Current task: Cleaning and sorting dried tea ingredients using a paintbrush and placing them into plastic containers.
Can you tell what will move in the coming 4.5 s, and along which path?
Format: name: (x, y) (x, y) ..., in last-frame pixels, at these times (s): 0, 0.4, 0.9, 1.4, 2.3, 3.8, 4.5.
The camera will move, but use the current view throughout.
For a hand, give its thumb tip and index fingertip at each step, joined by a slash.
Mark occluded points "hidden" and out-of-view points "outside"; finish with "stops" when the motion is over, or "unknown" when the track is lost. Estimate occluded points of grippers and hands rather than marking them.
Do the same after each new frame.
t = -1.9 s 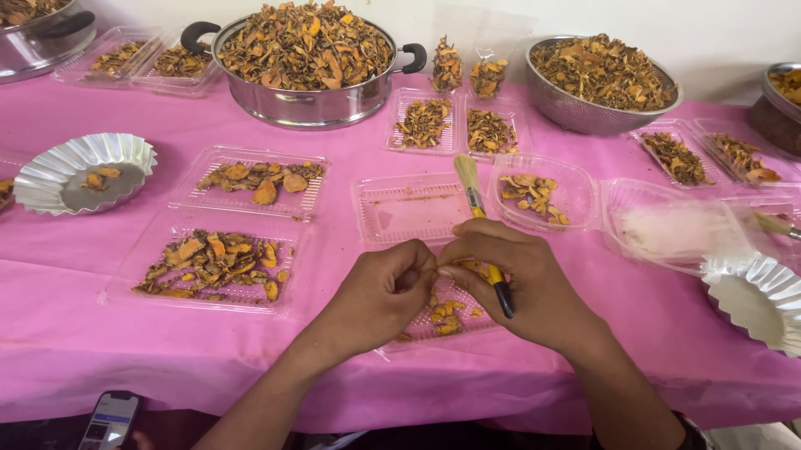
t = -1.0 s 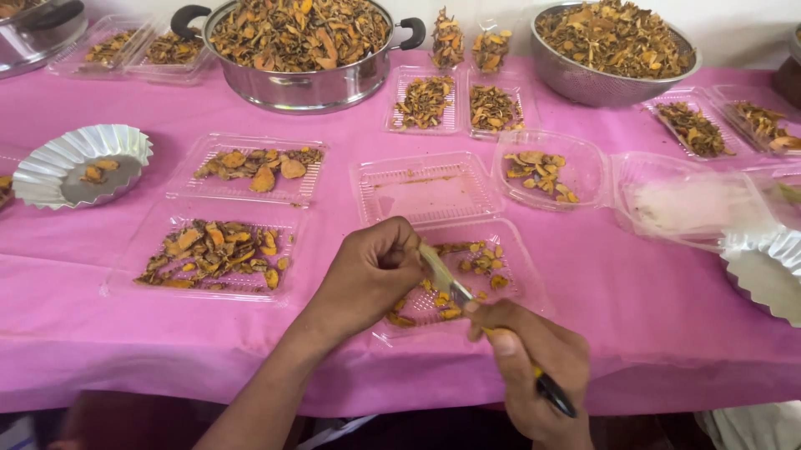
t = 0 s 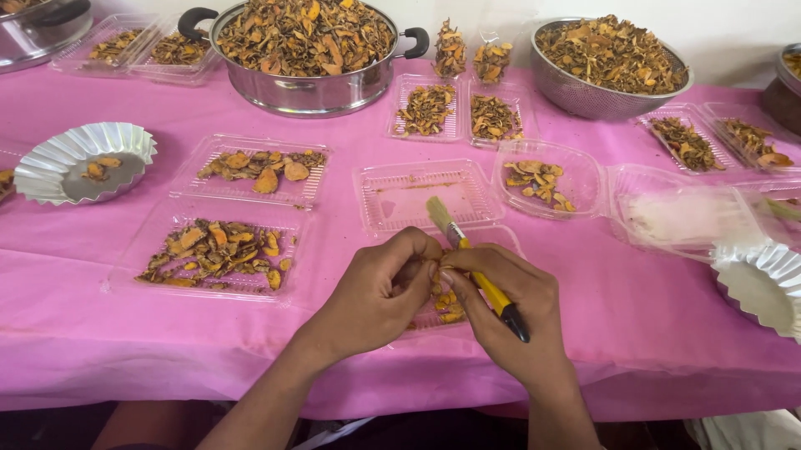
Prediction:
yellow-handled paintbrush: (476, 269) (473, 270) (503, 307) (485, 330) (582, 150) (497, 248) (536, 315)
dried orange root slice: (439, 262) (439, 259) (426, 246) (413, 238) (539, 169) hidden hidden
left hand: (434, 268)/(433, 275) (430, 276)/(425, 284) (421, 269)/(408, 268) (411, 261)/(401, 262) (405, 256)/(412, 254) (436, 271)/(441, 276) (431, 284)/(429, 284)
right hand: (447, 274)/(442, 268) (443, 270)/(443, 264) (510, 329)/(498, 333) (488, 345)/(481, 309) (545, 164)/(546, 168) (446, 264)/(448, 254) (586, 350)/(544, 293)

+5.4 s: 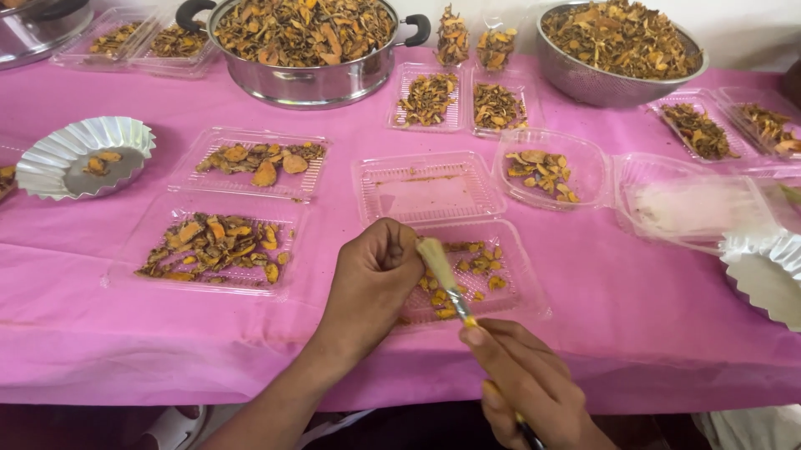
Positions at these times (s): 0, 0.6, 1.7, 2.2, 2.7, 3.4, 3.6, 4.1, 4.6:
yellow-handled paintbrush: (476, 333) (502, 288) (496, 260) (580, 318) (472, 245) (495, 220) (473, 242) (503, 236) (493, 241)
dried orange root slice: (419, 243) (427, 255) (452, 265) (446, 266) (433, 265) hidden hidden hidden hidden
left hand: (423, 255)/(406, 266) (422, 255)/(417, 274) (442, 278)/(443, 282) (436, 274)/(415, 298) (425, 272)/(424, 288) (387, 261)/(394, 268) (388, 263)/(395, 267) (428, 261)/(438, 274) (438, 264)/(438, 278)
right hand: (490, 378)/(473, 327) (491, 312)/(480, 287) (482, 253)/(464, 256) (623, 362)/(591, 314) (452, 277)/(444, 254) (489, 259)/(456, 258) (460, 302)/(450, 299) (453, 273)/(439, 266) (455, 267)/(442, 278)

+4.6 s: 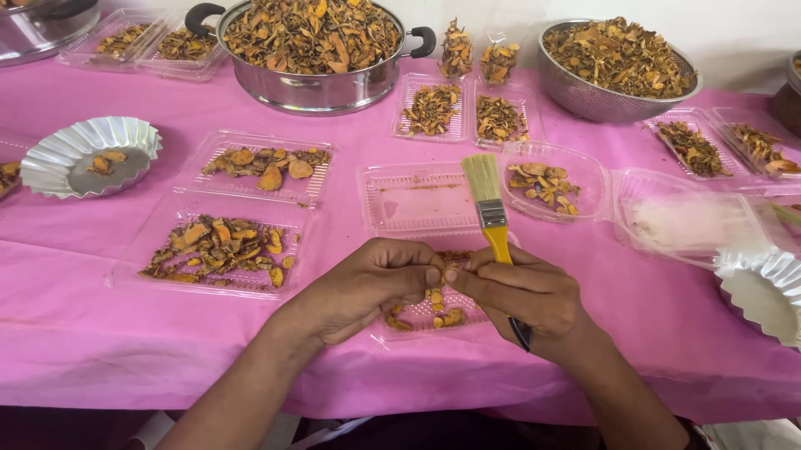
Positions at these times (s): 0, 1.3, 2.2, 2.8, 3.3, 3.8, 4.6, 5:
yellow-handled paintbrush: (501, 250) (493, 321) (488, 231) (481, 266) (501, 334) (495, 322) (585, 146) (416, 220)
dried orange root slice: (444, 273) (425, 261) (424, 256) (438, 277) (416, 254) (413, 257) hidden hidden
left hand: (445, 271)/(444, 285) (421, 259)/(407, 273) (421, 265)/(402, 281) (434, 281)/(437, 290) (419, 260)/(409, 273) (412, 258)/(414, 270) (381, 263)/(384, 277) (385, 264)/(391, 263)
right hand: (463, 275)/(450, 285) (524, 352)/(490, 310) (452, 277)/(435, 246) (452, 282)/(446, 273) (532, 407)/(487, 346) (493, 344)/(472, 331) (556, 146)/(558, 169) (444, 271)/(405, 267)

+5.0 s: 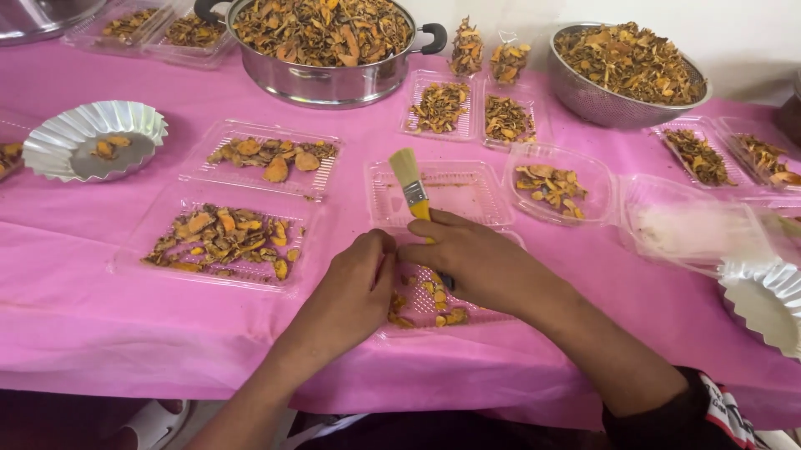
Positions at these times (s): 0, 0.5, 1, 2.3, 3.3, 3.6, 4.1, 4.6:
yellow-handled paintbrush: (423, 219) (454, 225) (459, 269) (475, 329) (484, 363) (485, 300) (427, 218) (454, 226)
dried orange root slice: hidden (414, 258) (405, 272) (400, 264) (400, 261) hidden hidden hidden
left hand: (391, 261)/(397, 261) (395, 263)/(398, 263) (399, 274)/(405, 273) (394, 274)/(393, 283) (395, 277)/(382, 294) (398, 267)/(383, 286) (384, 250)/(387, 264) (400, 266)/(398, 274)
right hand: (449, 270)/(410, 265) (425, 264)/(413, 254) (411, 281)/(415, 280) (500, 347)/(463, 342) (521, 369)/(473, 361) (485, 316)/(468, 296) (419, 273)/(401, 265) (430, 275)/(439, 283)

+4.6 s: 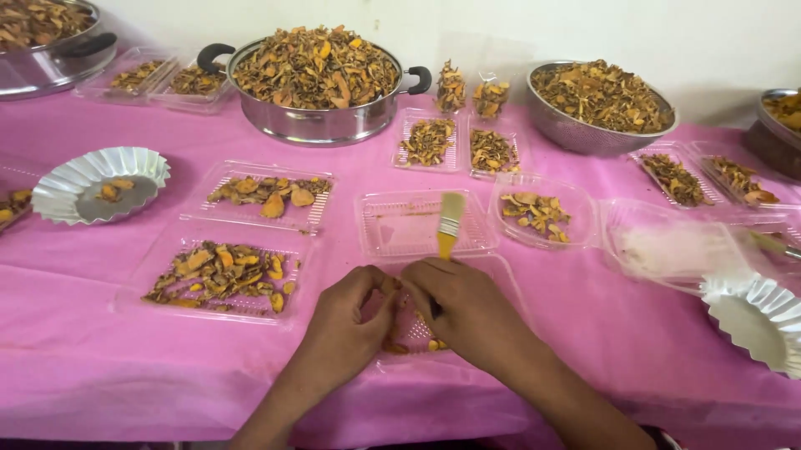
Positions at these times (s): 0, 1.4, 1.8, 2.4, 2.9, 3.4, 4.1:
yellow-handled paintbrush: (444, 252) (489, 304) (449, 246) (502, 228) (485, 243) (429, 280) (506, 366)
left hand: (395, 293)/(393, 301) (391, 287)/(379, 313) (397, 290)/(401, 293) (386, 303)/(394, 291) (390, 309)/(397, 299) (400, 308)/(407, 321) (390, 295)/(377, 314)
right hand: (424, 300)/(432, 308) (500, 326)/(465, 322) (432, 276)/(425, 270) (494, 269)/(476, 265) (471, 285)/(463, 286) (420, 321)/(407, 321) (529, 378)/(482, 404)

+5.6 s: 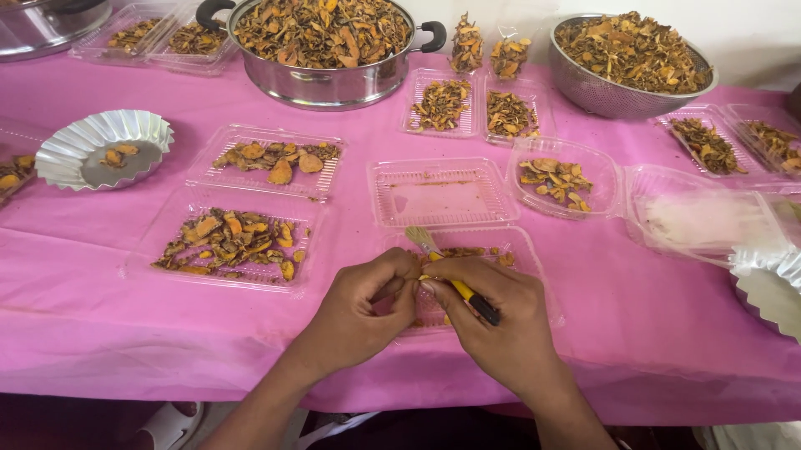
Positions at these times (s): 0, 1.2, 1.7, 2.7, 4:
yellow-handled paintbrush: (451, 275) (460, 258) (610, 127) (527, 218) (472, 336)
left hand: (414, 290)/(411, 298) (410, 283)/(415, 290) (400, 265)/(406, 265) (399, 271)/(409, 263) (422, 260)/(424, 267)
right hand: (431, 284)/(425, 271) (430, 294)/(436, 259) (588, 140)/(585, 138) (493, 261)/(487, 252) (480, 376)/(465, 328)

